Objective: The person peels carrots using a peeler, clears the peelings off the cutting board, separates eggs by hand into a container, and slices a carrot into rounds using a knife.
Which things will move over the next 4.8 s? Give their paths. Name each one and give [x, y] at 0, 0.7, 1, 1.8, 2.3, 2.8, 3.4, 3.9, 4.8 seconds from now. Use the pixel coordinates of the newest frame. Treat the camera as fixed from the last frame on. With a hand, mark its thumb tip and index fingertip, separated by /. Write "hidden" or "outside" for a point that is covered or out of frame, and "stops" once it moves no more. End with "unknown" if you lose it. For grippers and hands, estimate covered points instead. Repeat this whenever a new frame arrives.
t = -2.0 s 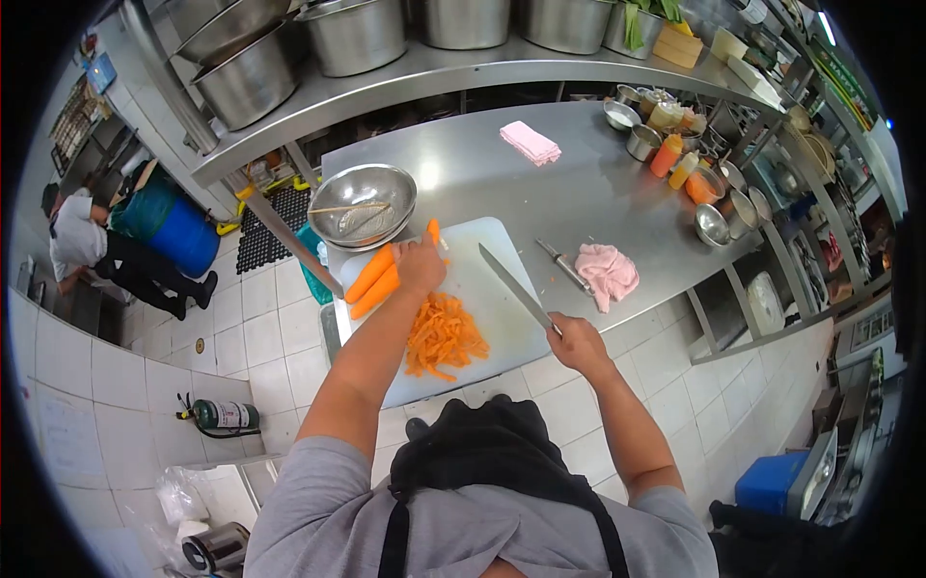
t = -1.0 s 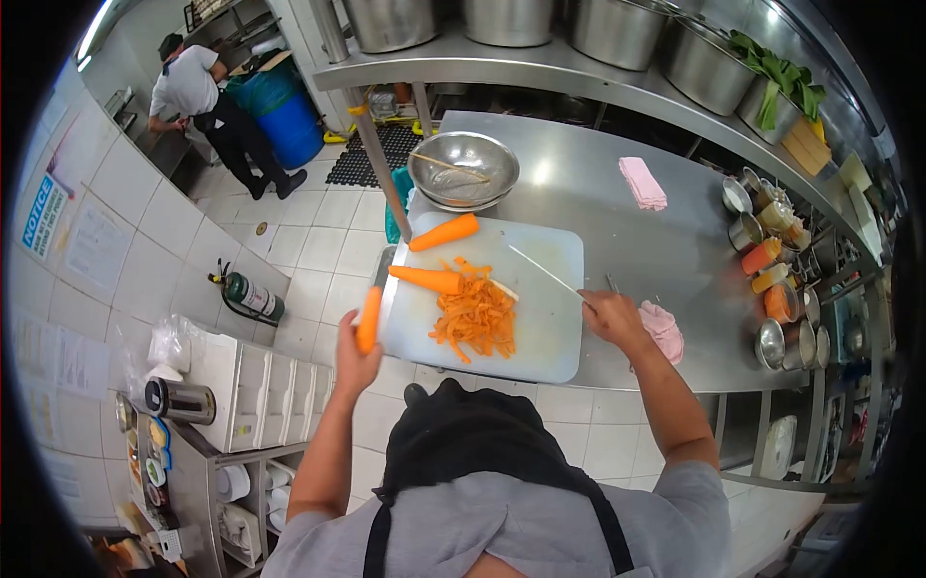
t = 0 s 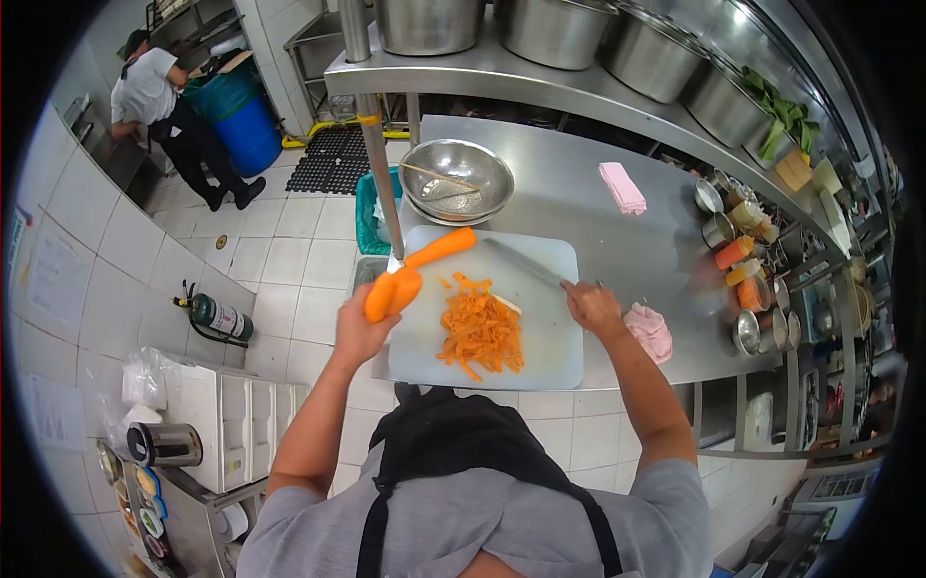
steel cleaver: [532, 267] [477, 312] [530, 322] [590, 382] [582, 374] [522, 372] [478, 341] [359, 277] [535, 379]
peeled carrot: [379, 298] [328, 294] [418, 268] [503, 280] [481, 274] stops
peeled carrot: [404, 290] [353, 288] [437, 272] [506, 262] [484, 251] stops
pile of carrot peelings: [480, 328] [481, 346] [484, 349] [484, 349] [484, 349] [488, 338] [448, 309] [347, 260] [371, 292]
left hand: [397, 316]/[382, 287] [349, 314]/[337, 294] [418, 289]/[414, 261] [500, 303]/[515, 263] [495, 352]/[488, 307] [526, 366]/[517, 325] [469, 315]/[460, 292] [347, 253]/[338, 237] [359, 274]/[358, 261]
right hand: [572, 294]/[566, 283] [533, 324]/[521, 314] [565, 343]/[560, 337] [588, 417]/[587, 428] [584, 407]/[581, 413] [530, 389]/[530, 395] [483, 368]/[482, 371] [365, 300]/[372, 301] [522, 407]/[517, 414]

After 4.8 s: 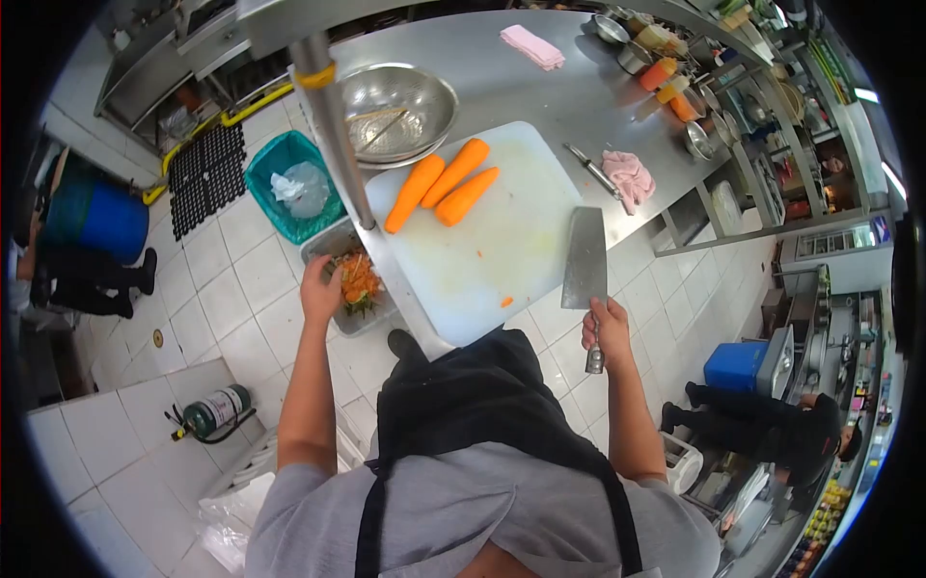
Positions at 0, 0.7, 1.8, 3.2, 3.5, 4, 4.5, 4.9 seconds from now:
steel cleaver: [586, 269] [503, 293] [411, 305] [586, 248] [588, 250] [585, 243] [567, 169] [523, 143]
peeled carrot: [466, 197] [466, 197] [466, 197] [475, 189] [489, 221] [521, 233] [504, 227] [501, 229]
left hand: [333, 272]/[323, 259] [511, 275]/[477, 241] [368, 308]/[369, 276] [480, 214]/[467, 190] [498, 222]/[502, 226] [549, 257]/[533, 230] [511, 245]/[501, 219] [513, 248]/[504, 220]
right hand: [590, 299]/[589, 308] [527, 319]/[526, 327] [452, 325]/[456, 331] [617, 289]/[619, 283] [624, 284]/[623, 279] [628, 272]/[623, 266] [608, 219]/[605, 202] [575, 194]/[571, 171]

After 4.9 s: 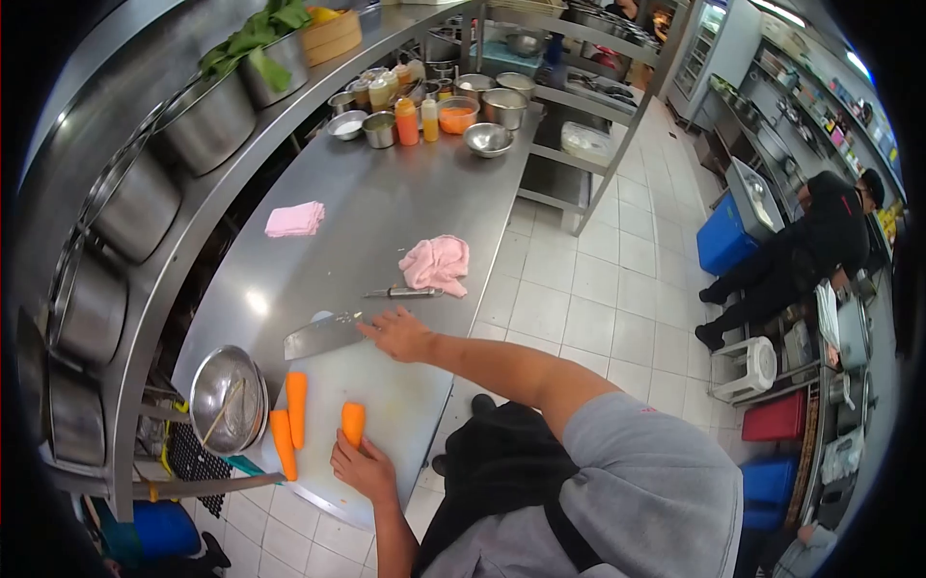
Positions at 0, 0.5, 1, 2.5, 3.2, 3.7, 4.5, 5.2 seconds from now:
black-handled chef's knife: hidden hidden hidden hidden [554, 75] [586, 127] [542, 262] [402, 335]
left hand: [364, 441]/[338, 430] [418, 390]/[381, 379] [555, 255]/[533, 232] [521, 160]/[513, 159] [499, 164]/[491, 163] [541, 163]/[533, 157] [549, 338]/[535, 341] [366, 429]/[331, 429]
right hand: [383, 347]/[366, 331] [537, 321]/[529, 313] [619, 264]/[614, 265] [529, 89]/[533, 90] [557, 99]/[561, 102] [607, 154]/[607, 161] [587, 262]/[589, 266] [460, 325]/[439, 324]

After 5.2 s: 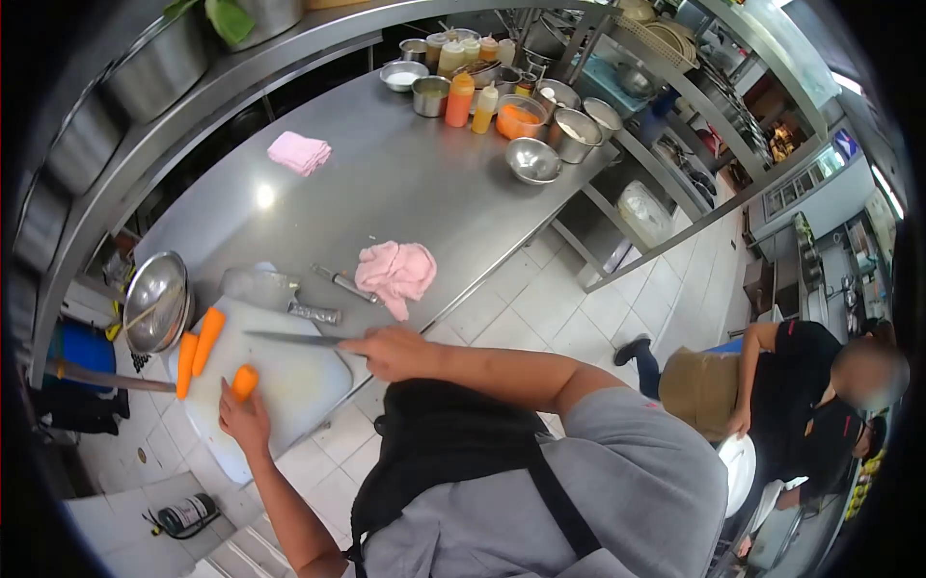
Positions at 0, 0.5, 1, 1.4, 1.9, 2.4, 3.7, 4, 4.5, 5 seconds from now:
black-handled chef's knife: [307, 340] [286, 344] stops
small steel bowl: [532, 160] [532, 160] [515, 152] [440, 168] [398, 177] stops
left hand: [251, 395]/[222, 380] [254, 404]/[225, 406] [256, 416]/[226, 415] [262, 420]/[233, 416] [262, 424]/[234, 427] [301, 338]/[272, 335] [522, 116]/[537, 77] [536, 70]/[545, 40] [515, 65]/[518, 39] [460, 116]/[459, 87]
right hand: [369, 359]/[350, 345] [379, 298]/[361, 277] [520, 182]/[522, 179] [462, 192]/[460, 185] [495, 128]/[496, 124] [522, 128]/[518, 126] [455, 185]/[459, 190] [448, 197]/[448, 198] [501, 183]/[492, 177] [461, 269]/[445, 258]

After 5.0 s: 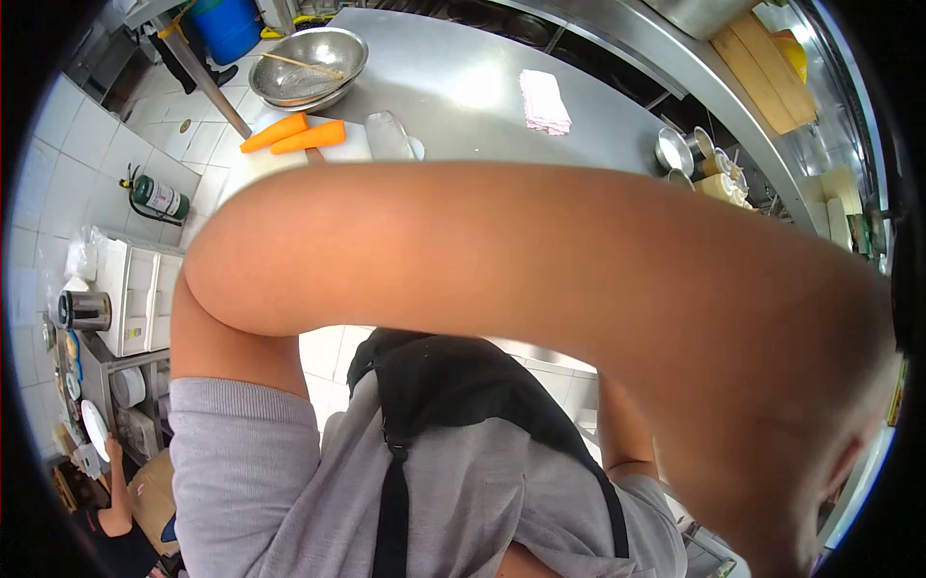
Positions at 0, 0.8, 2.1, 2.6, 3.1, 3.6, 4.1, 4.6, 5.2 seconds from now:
bunch of carrot slices: hidden [621, 296] [579, 225] stops
left hand: [723, 431]/[756, 397] [279, 216]/[269, 209] [551, 304]/[556, 286] [570, 297]/[570, 290] [566, 296]/[569, 289] [565, 293]/[571, 288] [567, 294]/[567, 284] [567, 293]/[563, 289] [442, 261]/[450, 265]
right hand: [535, 337]/[537, 315] [616, 291]/[620, 265] [568, 302]/[578, 283] [567, 315]/[558, 309] [559, 312]/[553, 311] [562, 315]/[553, 323] [551, 354]/[553, 326] [567, 334]/[562, 322] [607, 288]/[599, 286]

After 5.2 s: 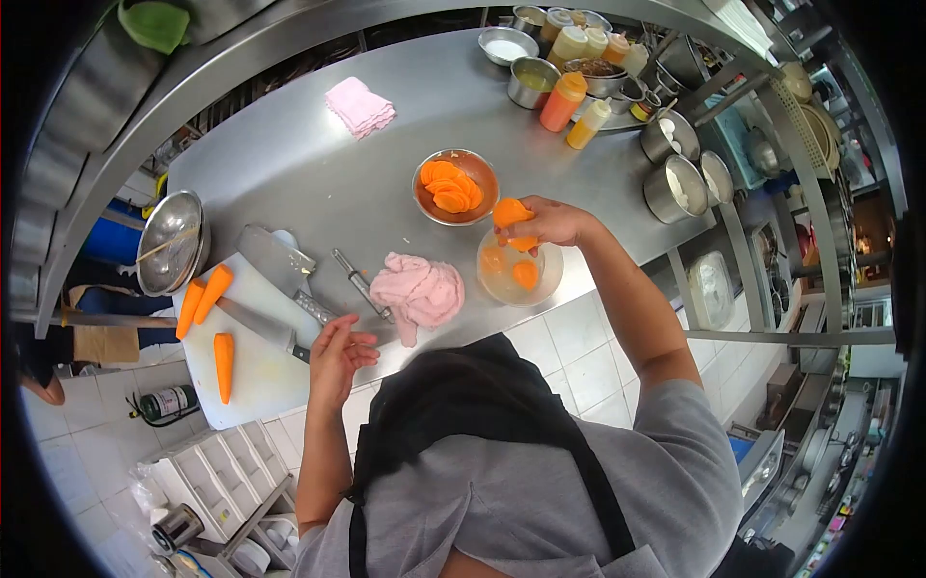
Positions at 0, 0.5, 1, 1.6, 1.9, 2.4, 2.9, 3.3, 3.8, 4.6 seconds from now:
black-handled chef's knife: [269, 329] [269, 329] [269, 329] [269, 329] [269, 329] [269, 329] [264, 333] [305, 358] [305, 371] [284, 392]
peeled carrot: [224, 366] [224, 366] [224, 366] [224, 366] [224, 366] [224, 366] [224, 366] [227, 356] [252, 382] [260, 370]
left hand: [344, 322]/[358, 316] [318, 344]/[330, 337] [331, 337]/[342, 331] [331, 345]/[342, 338] [326, 360]/[335, 352] [329, 411]/[334, 402] [245, 406]/[232, 397] [235, 368]/[215, 350] [251, 390]/[240, 374] [260, 383]/[255, 379]
right hand: [500, 232]/[497, 233] [467, 201]/[467, 176] [515, 268]/[498, 253] [483, 213]/[481, 193] [478, 132]/[484, 108] [440, 222]/[420, 190] [303, 379]/[291, 356] [323, 411]/[313, 385] [334, 419]/[332, 401] [332, 444]/[316, 420]

